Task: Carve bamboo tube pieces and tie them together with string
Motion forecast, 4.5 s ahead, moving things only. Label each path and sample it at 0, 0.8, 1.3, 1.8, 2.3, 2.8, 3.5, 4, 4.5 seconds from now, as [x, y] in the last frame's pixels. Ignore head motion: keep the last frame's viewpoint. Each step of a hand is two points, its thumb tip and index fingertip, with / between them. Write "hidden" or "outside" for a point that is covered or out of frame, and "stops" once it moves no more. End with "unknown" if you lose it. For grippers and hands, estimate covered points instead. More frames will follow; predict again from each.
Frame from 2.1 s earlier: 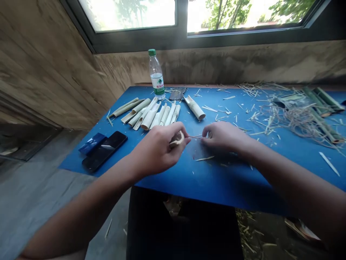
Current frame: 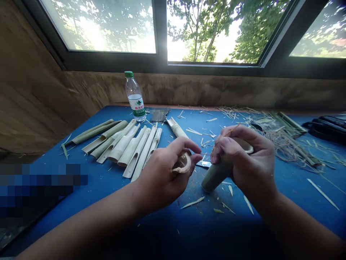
thick green bamboo tube: [224, 168] [226, 171] [224, 169] [223, 169] [225, 168] [226, 170] [226, 169] [219, 175] [226, 168]
carved pale bamboo tube: [182, 163] [179, 177] [185, 184] [188, 186] [185, 179] [183, 176] [189, 180] [182, 168] [171, 167]
thin tan string: [207, 155] [210, 157] [210, 159] [210, 158] [210, 155] [212, 155] [210, 163] [214, 149] [202, 149]
left hand: [200, 161]/[201, 152] [198, 162]/[201, 160] [201, 168]/[203, 165] [206, 174]/[207, 168] [210, 174]/[212, 161] [208, 173]/[208, 169] [196, 186]/[196, 188] [211, 169]/[213, 158] [196, 157]/[198, 159]
right hand: [217, 136]/[222, 144] [217, 146]/[222, 153] [216, 147]/[221, 152] [213, 149]/[217, 154] [214, 148]/[218, 154] [210, 155]/[213, 158] [226, 137]/[232, 146] [210, 151]/[215, 159] [285, 124]/[227, 136]

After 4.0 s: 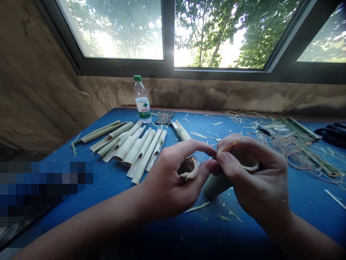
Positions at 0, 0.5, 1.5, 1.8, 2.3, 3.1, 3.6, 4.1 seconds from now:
thick green bamboo tube: [227, 177] [234, 170] [234, 163] [233, 162] [233, 162] [228, 162] stops
carved pale bamboo tube: [188, 168] [177, 167] [185, 193] [184, 196] [186, 196] [189, 194] [192, 200] [191, 197]
thin tan string: [222, 150] [209, 150] [223, 169] [222, 169] [221, 170] [220, 167] stops
left hand: [218, 170]/[220, 159] [202, 158]/[204, 159] [213, 181]/[218, 183] [212, 181]/[217, 183] [210, 183]/[218, 185] [210, 179]/[219, 181] [212, 182]/[219, 185] [209, 181]/[218, 182]
right hand: [217, 152]/[223, 160] [297, 125]/[235, 137] [281, 127]/[237, 133] [280, 131]/[235, 133] [281, 127]/[237, 133] [291, 135]/[227, 139] [297, 150]/[221, 144] [278, 146]/[220, 141]

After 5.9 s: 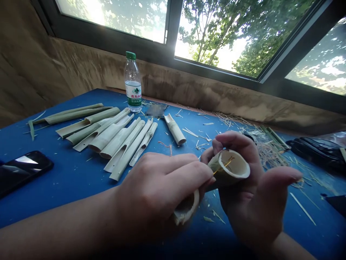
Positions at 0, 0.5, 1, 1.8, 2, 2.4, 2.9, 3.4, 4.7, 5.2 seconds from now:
thick green bamboo tube: [226, 169] [219, 167] [210, 162] [196, 155] [195, 156] [179, 189] [180, 167] [176, 150] [194, 154] [218, 159]
carved pale bamboo tube: [186, 208] [182, 197] [175, 170] [173, 161] [174, 160] [173, 161] [165, 145] [151, 130] [170, 150] [166, 138]
thin tan string: [218, 170] [218, 161] [209, 150] [212, 142] [190, 152] [189, 147] [223, 139] [210, 130] [224, 143] [204, 141]
left hand: [204, 185]/[209, 189] [201, 179]/[210, 183] [208, 181]/[204, 159] [203, 176]/[210, 154] [203, 176]/[206, 159] [210, 178]/[201, 172] [203, 175]/[201, 159] [195, 145]/[190, 132] [206, 177]/[202, 148] [196, 143]/[186, 144]
right hand: [300, 163]/[221, 142] [233, 145]/[226, 153] [227, 132]/[214, 143] [218, 138]/[210, 144] [208, 152]/[197, 146] [224, 153]/[233, 180] [251, 139]/[255, 159] [269, 122]/[269, 141] [242, 138]/[238, 155] [260, 120]/[256, 134]

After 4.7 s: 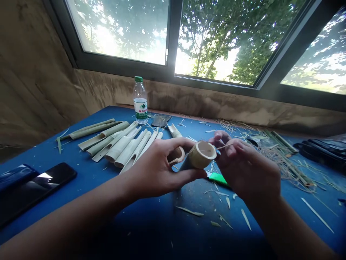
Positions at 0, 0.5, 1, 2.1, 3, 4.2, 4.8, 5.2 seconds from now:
thick green bamboo tube: [197, 159] [221, 165] [225, 178] hidden hidden hidden hidden hidden
carved pale bamboo tube: [176, 156] [171, 145] [172, 154] outside stops
thin tan string: [221, 147] [204, 146] [209, 176] [195, 244] outside outside outside outside
left hand: [207, 178]/[203, 153] [197, 148]/[189, 150] [196, 160]/[182, 165] [157, 222]/[147, 222] outside outside outside outside
right hand: [235, 142]/[233, 157] [249, 126]/[247, 138] [230, 144]/[226, 137] [234, 247]/[222, 224] outside outside outside outside

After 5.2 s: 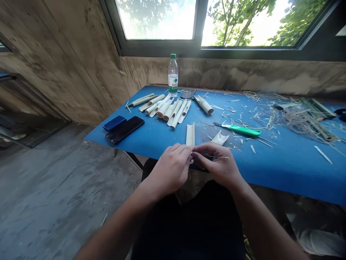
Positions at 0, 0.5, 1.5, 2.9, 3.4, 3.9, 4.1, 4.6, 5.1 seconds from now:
thin tan string: [197, 153] [193, 154] [191, 156] [190, 157] [189, 157] [188, 154] [191, 154] [198, 155] [190, 148]
left hand: [190, 157]/[197, 151] [192, 158]/[194, 157] [189, 158]/[191, 162] [187, 158]/[184, 161] [191, 161]/[193, 163] [191, 155]/[190, 154] [191, 156]/[195, 143] [189, 156]/[194, 156] [195, 158]/[197, 159]
right hand: [193, 153]/[191, 152] [198, 149]/[200, 144] [189, 160]/[193, 164] [198, 148]/[194, 154] [190, 155]/[188, 154] [191, 159]/[187, 157] [192, 158]/[190, 152] [193, 154]/[192, 155] [195, 158]/[196, 152]

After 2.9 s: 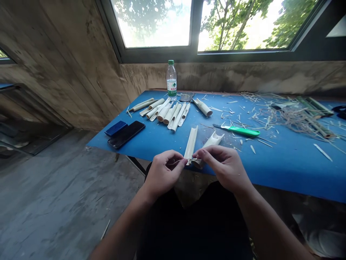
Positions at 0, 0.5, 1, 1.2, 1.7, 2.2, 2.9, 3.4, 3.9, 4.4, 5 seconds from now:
thick green bamboo tube: [208, 148] [208, 148] [208, 148] [208, 148] [208, 148] [208, 148] [208, 148] [211, 149] [211, 148] [214, 154] [218, 156]
thin tan string: [191, 160] [191, 159] [190, 156] [192, 156] [199, 156] [191, 150] [194, 159] [193, 160] [194, 162] [189, 163] [191, 160]
left hand: [188, 160]/[186, 163] [192, 164]/[194, 165] [192, 157]/[192, 156] [192, 158]/[196, 145] [191, 158]/[195, 158] [196, 160]/[198, 161] [194, 160]/[195, 163] [191, 161]/[195, 163] [192, 162]/[194, 166] [181, 157]/[180, 163] [186, 152]/[178, 160]
right hand: [198, 150]/[195, 156] [192, 157]/[189, 156] [192, 161]/[188, 159] [193, 160]/[191, 154] [194, 156]/[193, 157] [196, 160]/[197, 154] [198, 162]/[192, 157] [197, 161]/[195, 165] [197, 164]/[195, 167] [202, 172]/[195, 173] [201, 168]/[202, 172]

